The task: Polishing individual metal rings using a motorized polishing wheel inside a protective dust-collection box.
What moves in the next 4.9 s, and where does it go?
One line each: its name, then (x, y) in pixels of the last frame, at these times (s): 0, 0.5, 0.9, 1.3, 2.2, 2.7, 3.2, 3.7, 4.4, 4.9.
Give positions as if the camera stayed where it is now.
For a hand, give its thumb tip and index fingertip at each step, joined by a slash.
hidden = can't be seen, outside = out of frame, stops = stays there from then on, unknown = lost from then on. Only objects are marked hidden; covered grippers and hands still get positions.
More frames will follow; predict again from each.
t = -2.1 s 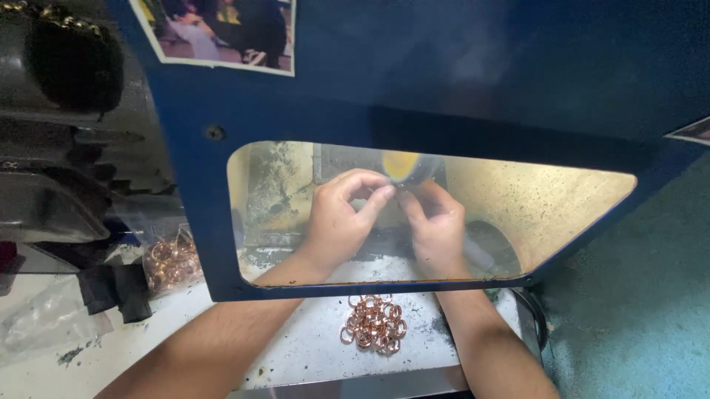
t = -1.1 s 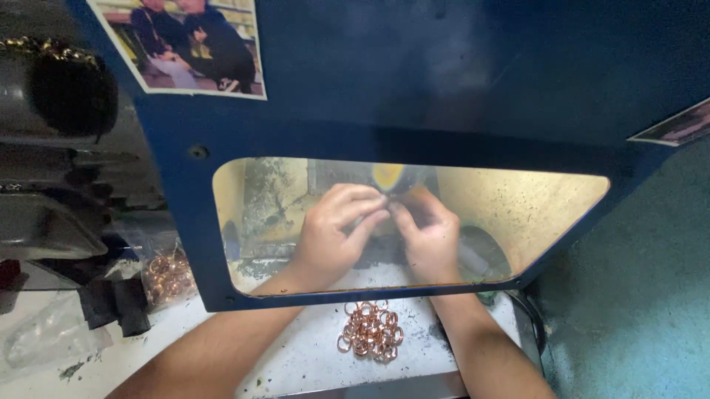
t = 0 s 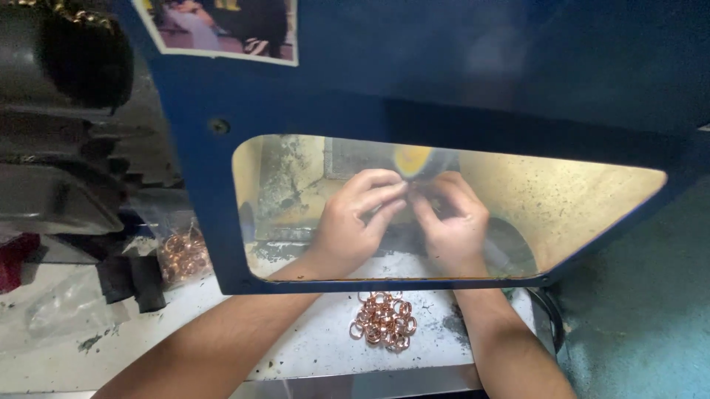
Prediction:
shiny copper-colored ring: (409, 185) (406, 182) (406, 183) (413, 187) (410, 184) (410, 183) (412, 183) (410, 182) (411, 182) (411, 219)
left hand: (403, 201)/(409, 187) (395, 197)/(407, 181) (392, 197)/(408, 182) (394, 199)/(412, 183) (390, 199)/(410, 182) (388, 198)/(410, 182) (389, 199)/(411, 182) (385, 202)/(406, 182) (390, 207)/(408, 186) (408, 226)/(412, 208)
right hand: (407, 187)/(412, 191) (409, 182)/(410, 182) (408, 188)/(410, 187) (407, 194)/(413, 192) (409, 185)/(413, 189) (409, 186)/(411, 187) (406, 191)/(412, 187) (407, 182)/(414, 188) (412, 183)/(420, 189) (409, 227)/(411, 224)

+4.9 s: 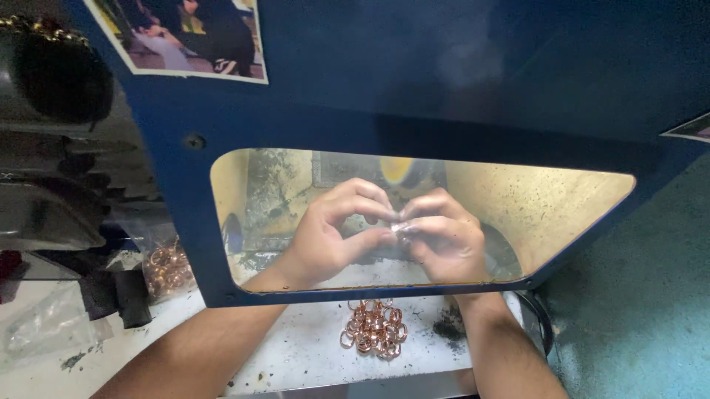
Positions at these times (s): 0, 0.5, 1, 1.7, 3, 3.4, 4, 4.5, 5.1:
shiny copper-colored ring: (398, 227) (391, 263) (377, 267) stops
shiny copper-colored ring: hidden hidden (360, 212) (359, 214) (377, 266) (378, 263) hidden hidden hidden
left hand: (396, 234)/(399, 217) (387, 229)/(382, 219) (389, 221)/(388, 217) (392, 234)/(390, 221) (382, 272)/(377, 264) (373, 264)/(384, 254) (366, 244)/(390, 238) outside (51, 244)/outside
right hand: (397, 235)/(399, 233) (394, 257)/(386, 252) (396, 258)/(393, 249) (386, 258)/(379, 254) (380, 269)/(383, 260) (386, 269)/(390, 261) (399, 250)/(396, 244) stops

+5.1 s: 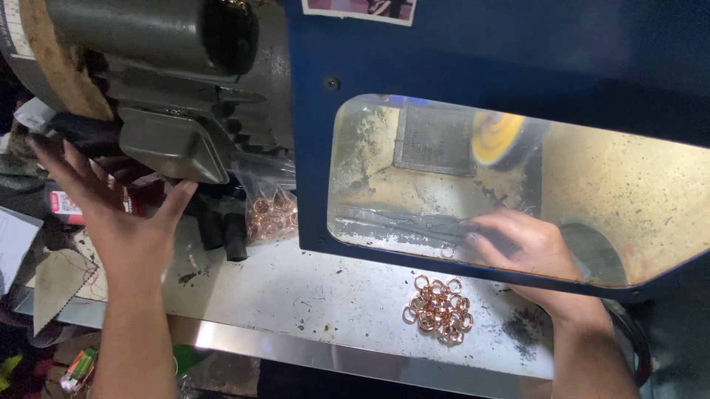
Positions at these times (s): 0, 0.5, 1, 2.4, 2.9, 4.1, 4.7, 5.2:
shiny copper-colored ring: hidden hidden hidden (454, 182) (434, 157) (457, 180) (469, 211) (471, 210)
left hand: (188, 177)/(36, 150) (381, 326)/(383, 328) (465, 226)/(463, 221) (452, 188)/(464, 180) (443, 165)/(438, 143) (463, 192)/(464, 164) (467, 220)/(475, 203) (470, 216)/(476, 204)
right hand: (472, 237)/(470, 229) (454, 283)/(464, 285) (481, 260)/(477, 249) (534, 291)/(551, 270) (465, 202)/(496, 176) (462, 194)/(473, 173) (474, 217)/(482, 194) (474, 212)/(477, 201)

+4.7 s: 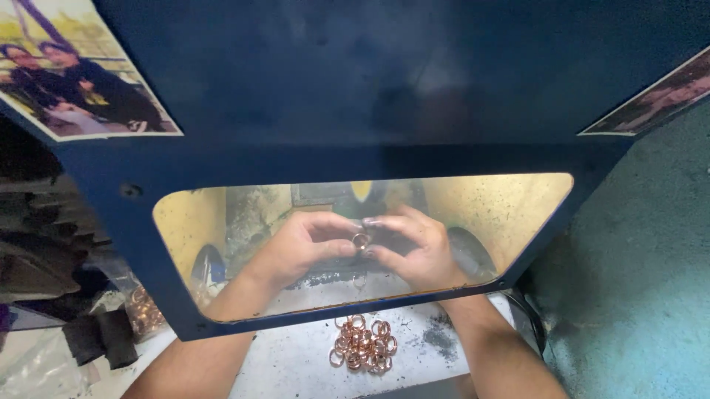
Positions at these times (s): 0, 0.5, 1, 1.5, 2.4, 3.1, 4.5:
shiny copper-colored ring: (361, 239) (362, 238) (341, 215) (344, 215) (352, 224) (362, 239) (361, 241)
left hand: (361, 248)/(366, 229) (361, 244)/(363, 232) (346, 231)/(344, 219) (348, 228)/(345, 218) (349, 233)/(355, 225) (355, 245)/(360, 235) (360, 250)/(357, 232)
right hand: (366, 244)/(367, 221) (366, 239)/(366, 227) (380, 292)/(363, 280) (377, 304)/(355, 290) (362, 309)/(332, 312) (370, 238)/(366, 230) (374, 241)/(367, 233)

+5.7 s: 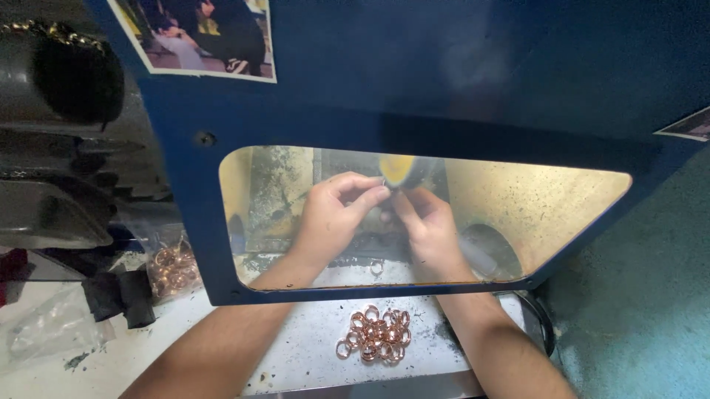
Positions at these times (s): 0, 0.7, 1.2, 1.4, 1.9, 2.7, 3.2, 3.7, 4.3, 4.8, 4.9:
shiny copper-colored ring: (388, 184) (389, 187) (389, 189) (390, 190) (398, 217) (386, 206) (394, 194) (387, 188) (398, 201) (400, 208) (399, 208)
left hand: (387, 188)/(384, 181) (387, 188)/(386, 184) (387, 188)/(385, 185) (386, 191)/(383, 185) (394, 222)/(392, 208) (385, 204)/(386, 201) (388, 193)/(389, 187) (390, 184)/(394, 185) (394, 200)/(396, 197) (395, 213)/(395, 209) (395, 211)/(394, 208)
right hand: (390, 191)/(382, 198) (394, 192)/(386, 205) (394, 196)/(383, 205) (392, 197)/(383, 206) (402, 218)/(392, 214) (382, 208)/(391, 195) (391, 196)/(388, 191) (385, 189)/(382, 197) (396, 202)/(395, 204) (398, 213)/(394, 215) (399, 211)/(394, 214)

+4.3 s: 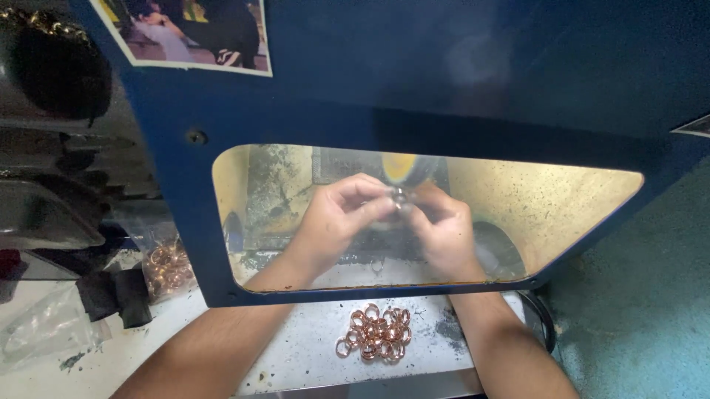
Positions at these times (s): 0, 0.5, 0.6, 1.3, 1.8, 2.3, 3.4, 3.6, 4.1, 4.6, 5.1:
shiny copper-colored ring: (399, 198) (401, 206) (400, 206) (394, 188) (412, 206) (406, 203) (399, 191) stops
left hand: (396, 198)/(398, 195) (397, 211)/(397, 207) (397, 210)/(396, 206) (387, 183)/(395, 187) (404, 204)/(409, 201) (400, 210)/(398, 201) (394, 191)/(389, 188) stops
right hand: (398, 200)/(396, 202) (400, 211)/(395, 213) (400, 209)/(395, 211) (391, 190)/(389, 197) (408, 209)/(408, 208) (410, 208)/(407, 207) (393, 177)/(382, 190) (393, 176)/(381, 191) (399, 184)/(385, 194) (397, 190)/(385, 199) (399, 185)/(379, 193)

